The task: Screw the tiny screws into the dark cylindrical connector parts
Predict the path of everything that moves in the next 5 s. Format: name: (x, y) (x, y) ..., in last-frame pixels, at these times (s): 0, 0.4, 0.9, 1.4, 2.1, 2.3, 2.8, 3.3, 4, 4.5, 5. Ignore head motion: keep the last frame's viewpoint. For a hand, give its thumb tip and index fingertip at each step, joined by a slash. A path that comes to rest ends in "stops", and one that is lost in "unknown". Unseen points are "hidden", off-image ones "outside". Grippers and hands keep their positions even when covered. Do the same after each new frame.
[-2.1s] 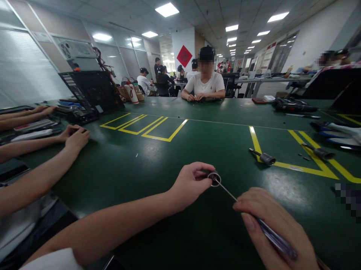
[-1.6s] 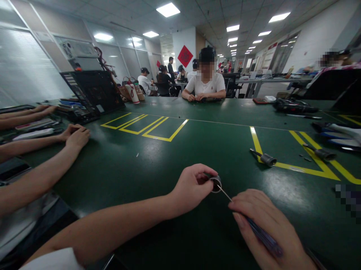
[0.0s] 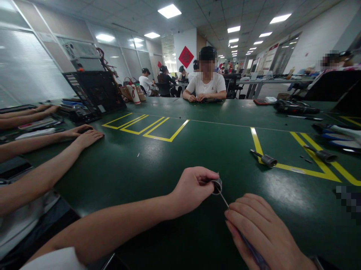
purple-handled screwdriver: (239, 230) (239, 231) (246, 232) (248, 198) (222, 154) (220, 156) (222, 156) (222, 158) (222, 158) (222, 162) (221, 162)
dark cylindrical connector: (215, 186) (215, 185) (212, 178) (204, 163) (201, 148) (202, 151) (204, 155) stops
left hand: (217, 185)/(223, 179) (216, 185)/(223, 178) (213, 179)/(219, 170) (211, 173)/(210, 157) (209, 154)/(204, 152) (207, 155)/(205, 153) (210, 158)/(207, 156) (210, 159)/(207, 157) (206, 158)/(207, 157) stops
right hand: (240, 222)/(225, 224) (240, 223)/(226, 225) (243, 226)/(230, 223) (241, 199)/(235, 196) (218, 150)/(214, 154) (215, 153)/(212, 156) (224, 151)/(220, 155) (222, 154)/(219, 159) (222, 155)/(219, 159) (217, 159)/(216, 163) (220, 158)/(218, 161)

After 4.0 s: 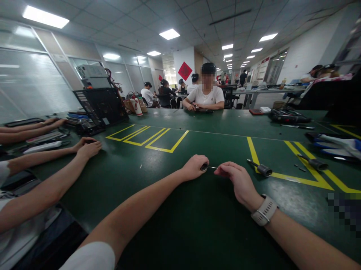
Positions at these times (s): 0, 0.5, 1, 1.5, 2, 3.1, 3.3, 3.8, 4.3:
right hand: (220, 165)/(217, 170) (216, 170)/(215, 173) (218, 169)/(216, 172) (220, 167)/(218, 170) (216, 169)/(214, 171) (216, 170)/(213, 172) (215, 169)/(213, 172) (213, 171)/(212, 173) (218, 168)/(216, 171)

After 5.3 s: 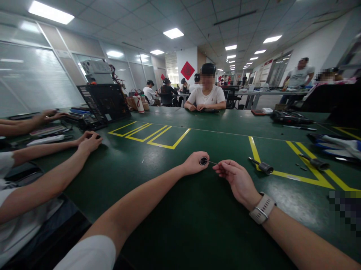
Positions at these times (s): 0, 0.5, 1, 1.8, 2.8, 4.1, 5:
right hand: (221, 162)/(219, 165) (219, 163)/(217, 166) (221, 163)/(219, 165) (221, 163)/(220, 165) (218, 163)/(216, 165) (218, 164)/(216, 164) (214, 167)/(211, 169)

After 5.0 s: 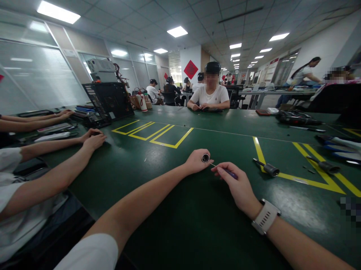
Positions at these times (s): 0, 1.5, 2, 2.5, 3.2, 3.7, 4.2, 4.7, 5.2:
purple-handled screwdriver: (225, 170) (231, 164) (236, 161) (237, 161) (216, 176) (206, 180) (220, 167) (249, 161) (234, 169)
dark cylindrical connector: (205, 157) (209, 158) (210, 159) (229, 151) (227, 149) stops
dark cylindrical connector: (270, 170) (270, 170) (270, 170) (270, 170) (270, 170) (268, 180) (247, 184) (222, 187) (207, 163)
left hand: (214, 162)/(208, 160) (215, 164)/(213, 159) (216, 163)/(212, 157) (232, 155)/(233, 150) (274, 177)/(275, 163) (271, 187)/(276, 181) (226, 197)/(230, 192) (225, 201)/(232, 197) (213, 169)/(214, 159)
right hand: (218, 168)/(215, 169) (233, 162)/(232, 164) (234, 159)/(234, 160) (232, 160)/(230, 158) (213, 181)/(207, 177) (208, 192)/(199, 188) (216, 175)/(210, 170) (241, 160)/(241, 157) (229, 163)/(228, 169)

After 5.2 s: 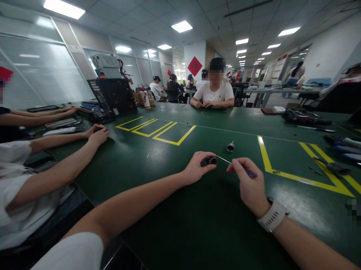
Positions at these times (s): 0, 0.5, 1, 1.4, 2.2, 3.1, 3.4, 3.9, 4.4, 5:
purple-handled screwdriver: (237, 167) (236, 170) (270, 151) (250, 167) (267, 188) (263, 197) (251, 196) (239, 200) (236, 202) (271, 199)
dark cylindrical connector: (209, 160) (208, 159) (208, 158) (207, 157) (208, 158) (210, 160) (215, 166) (218, 172) stops
left hand: (216, 167)/(216, 156) (214, 166)/(213, 154) (212, 164)/(212, 154) (211, 163)/(209, 152) (212, 164)/(212, 153) (211, 167)/(214, 154) (216, 174)/(219, 161) (221, 177)/(222, 167) (221, 175)/(220, 168) (218, 174)/(221, 167)
right hand: (232, 161)/(231, 167) (232, 164)/(229, 173) (262, 149)/(262, 147) (240, 167)/(243, 165) (259, 175)/(254, 189) (252, 185)/(252, 206) (243, 194)/(236, 199) (231, 201)/(223, 199) (230, 204)/(221, 202) (260, 184)/(264, 206)

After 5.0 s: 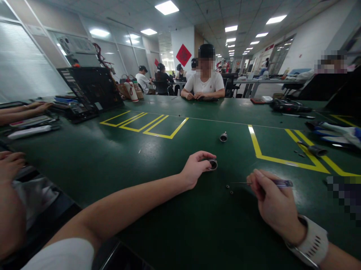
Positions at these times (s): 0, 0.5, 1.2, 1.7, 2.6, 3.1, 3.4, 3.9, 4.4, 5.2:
purple-handled screwdriver: (263, 184) (257, 185) (246, 188) (240, 182) (244, 191) (234, 185) (233, 187) (269, 190) (264, 188) (255, 191)
small bunch of tiny screws: (230, 189) (230, 189) (230, 189) (230, 189) (230, 189) (230, 189) (230, 189) (230, 189) (230, 189) (219, 177)
right hand: (253, 171)/(256, 191) (244, 172)/(249, 192) (235, 183)/(235, 196) (232, 175)/(226, 186) (237, 186)/(234, 201) (228, 185)/(221, 188) (226, 188)/(219, 189) (256, 173)/(260, 199) (248, 171)/(261, 198) (249, 180)/(247, 200)

